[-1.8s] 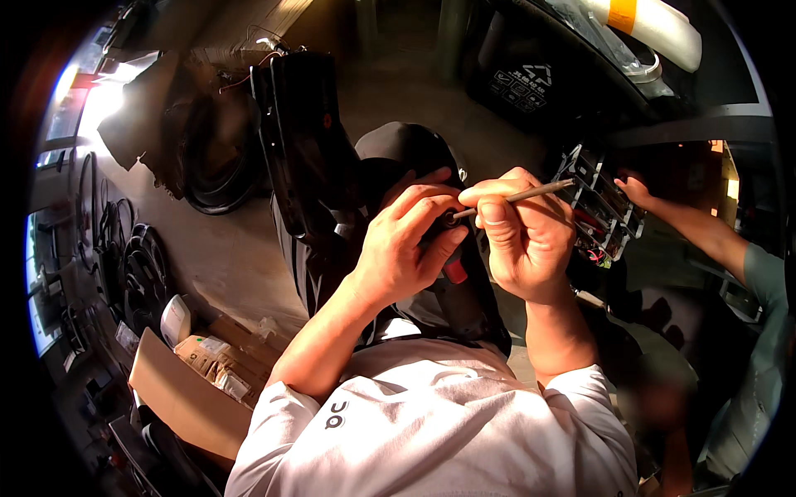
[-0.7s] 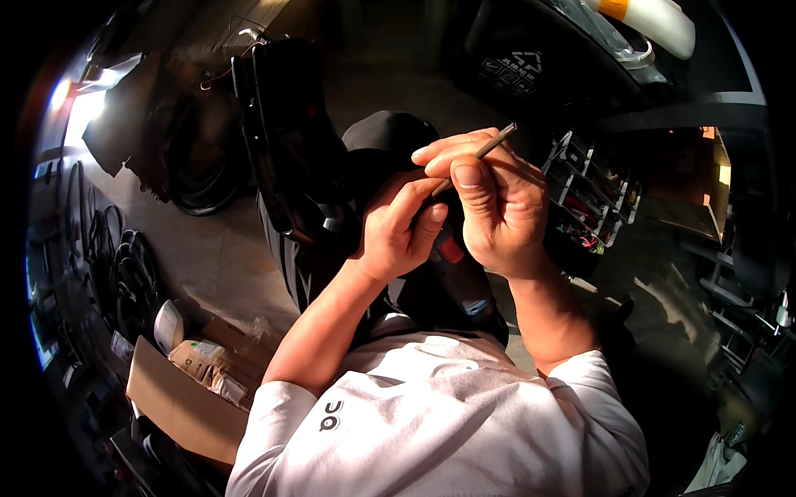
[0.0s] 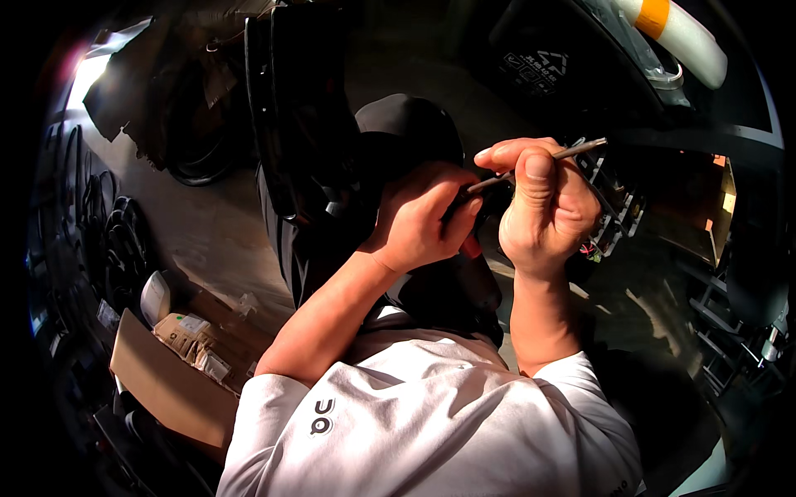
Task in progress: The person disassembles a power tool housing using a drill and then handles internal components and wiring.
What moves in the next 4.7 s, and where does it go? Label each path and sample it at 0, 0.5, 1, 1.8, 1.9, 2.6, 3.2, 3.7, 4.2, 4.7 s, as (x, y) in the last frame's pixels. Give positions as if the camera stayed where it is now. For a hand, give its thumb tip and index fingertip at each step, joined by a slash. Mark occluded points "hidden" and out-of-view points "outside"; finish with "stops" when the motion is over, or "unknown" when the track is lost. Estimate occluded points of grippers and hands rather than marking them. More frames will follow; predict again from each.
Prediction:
blue cordless drill with red trigger: (465, 246) (472, 246) (476, 246) (476, 254) (477, 254) (477, 252) (477, 262) (481, 254) stops
long dark screwdriver bit: (537, 164) (551, 176) (558, 172) (558, 206) (562, 201) (561, 192) (555, 227) (571, 198) (567, 193) (565, 187)
left hand: (478, 195)/(476, 176) (484, 200)/(483, 181) (487, 204)/(488, 184) (484, 215)/(484, 196) (487, 218)/(485, 198) (485, 212)/(490, 191) (487, 216)/(483, 200) (498, 213)/(495, 193) (487, 212)/(491, 188) (490, 210)/(490, 188)
right hand: (527, 141)/(499, 154) (548, 152)/(519, 162) (547, 154)/(524, 164) (530, 171)/(543, 212) (535, 173)/(545, 214) (536, 157)/(545, 202) (533, 179)/(547, 218) (558, 163)/(562, 203) (542, 163)/(549, 198) (562, 172)/(535, 185)

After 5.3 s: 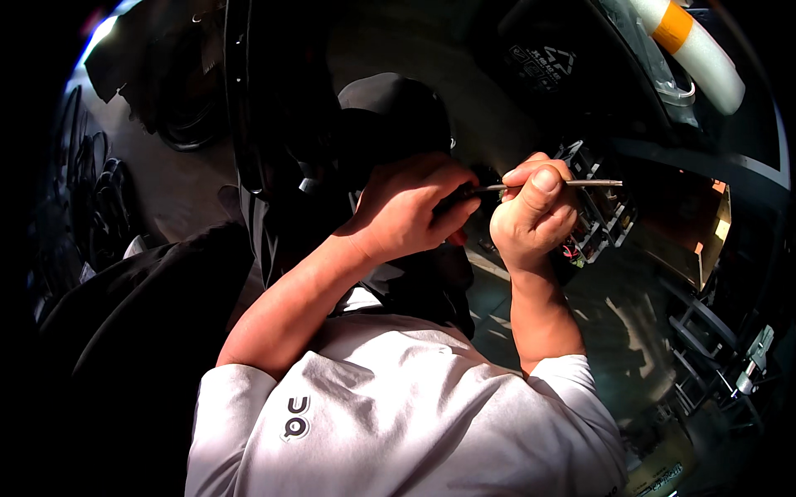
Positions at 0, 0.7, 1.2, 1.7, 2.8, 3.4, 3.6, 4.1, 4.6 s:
blue cordless drill with red trigger: (453, 245) (445, 257) (439, 259) (441, 254) (443, 240) (452, 232) stops
long dark screwdriver bit: (550, 185) (529, 241) (507, 263) (564, 267) hidden hidden hidden hidden hidden
left hand: (473, 205)/(469, 184) (448, 236)/(462, 200) (443, 234)/(452, 215) (439, 228)/(450, 206) (413, 247)/(403, 216) (429, 240)/(416, 208) (427, 238)/(416, 210) (430, 241)/(417, 212) (432, 245)/(419, 213)
right hand: (541, 162)/(518, 182) (497, 214)/(493, 218) (461, 232)/(465, 232) (683, 354)/(618, 286) (587, 225)/(584, 222) (605, 227)/(599, 225) (600, 218)/(598, 223) (598, 217)/(595, 221) (605, 211)/(602, 216)

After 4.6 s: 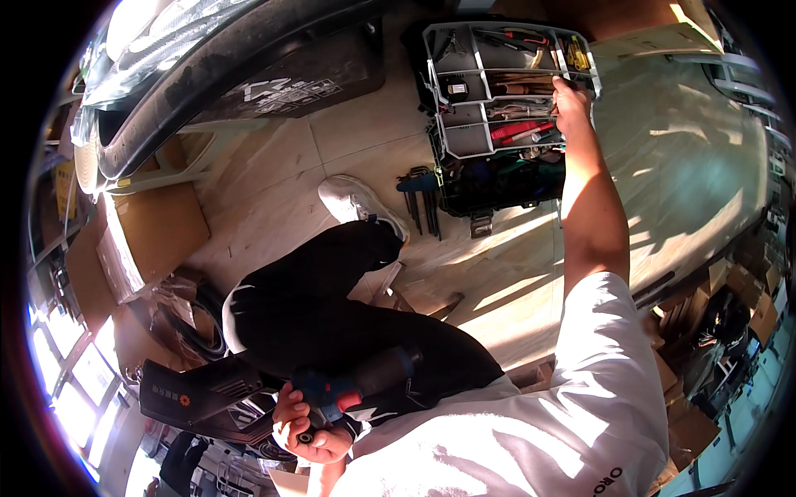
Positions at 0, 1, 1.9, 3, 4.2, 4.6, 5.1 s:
blue cordless drill with red trigger: (346, 390) outside outside (311, 449) (293, 428) stops
long dark screwdriver bit: hidden (340, 494) (301, 485) (316, 351) (299, 348) (276, 358) hidden
long rusty screwdriver bit: hidden (337, 488) hidden (266, 360) (272, 365) (260, 381) (260, 377)
left hand: (317, 439)/(302, 416) outside/(329, 495) outside (285, 455)/(278, 439) (238, 422)/(221, 414) (235, 429)/(221, 412) (232, 432)/(221, 417)
right hand: (549, 75)/(552, 83) (326, 489)/(310, 476) (317, 496)/(309, 477) (310, 363)/(314, 356) (302, 366)/(301, 359) (283, 380)/(282, 373) (275, 386)/(274, 381)

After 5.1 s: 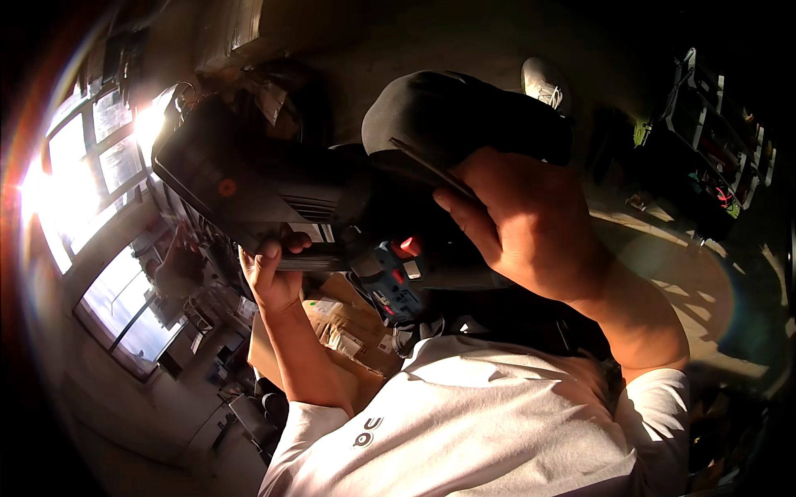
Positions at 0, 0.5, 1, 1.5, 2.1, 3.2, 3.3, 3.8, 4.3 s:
blue cordless drill with red trigger: (393, 276) (393, 276) (393, 276) (393, 276) (393, 276) (393, 276) (393, 276) (404, 282) (640, 251)
black plastic tool housing: (246, 189) (244, 187) (245, 188) (253, 177) (243, 198) (252, 184) (253, 181) (256, 157) (267, 157)
long rusty screwdriver bit: (438, 171) (411, 188) (390, 197) (402, 179) hidden hidden hidden hidden hidden
left hand: (273, 248)/(267, 221) (270, 248)/(261, 214) (270, 251)/(258, 216) (278, 243)/(269, 213) (428, 207)/(437, 178) (446, 174)/(445, 158) (450, 167)/(449, 152) (449, 143)/(451, 128) (455, 149)/(455, 135)
right hand: (450, 199)/(464, 189) (442, 216)/(468, 208) (440, 213)/(463, 207) (441, 208)/(468, 200) (463, 177)/(489, 161) (727, 109)/(727, 105) (642, 192)/(649, 147) (463, 259)/(424, 221) (641, 281)/(617, 202)

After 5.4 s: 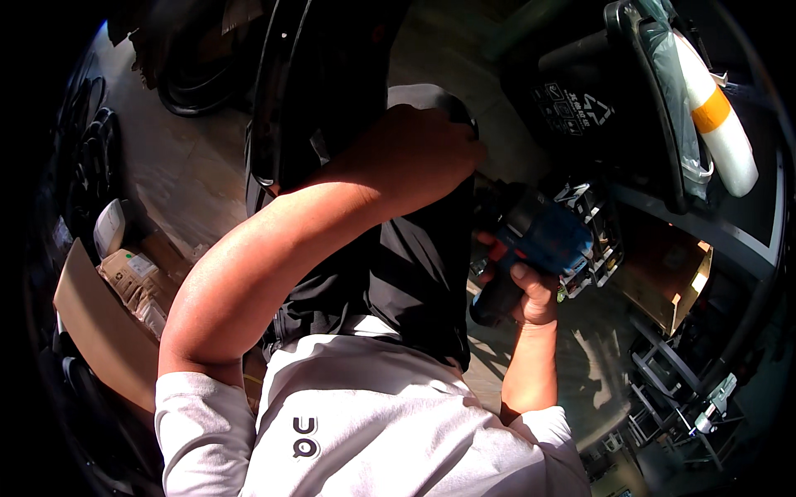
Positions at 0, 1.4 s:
blue cordless drill with red trigger: (529, 242) (519, 221)
left hand: (449, 163)/(455, 158) (465, 176)/(476, 157)
right hand: (520, 269)/(506, 234) (503, 251)/(482, 207)

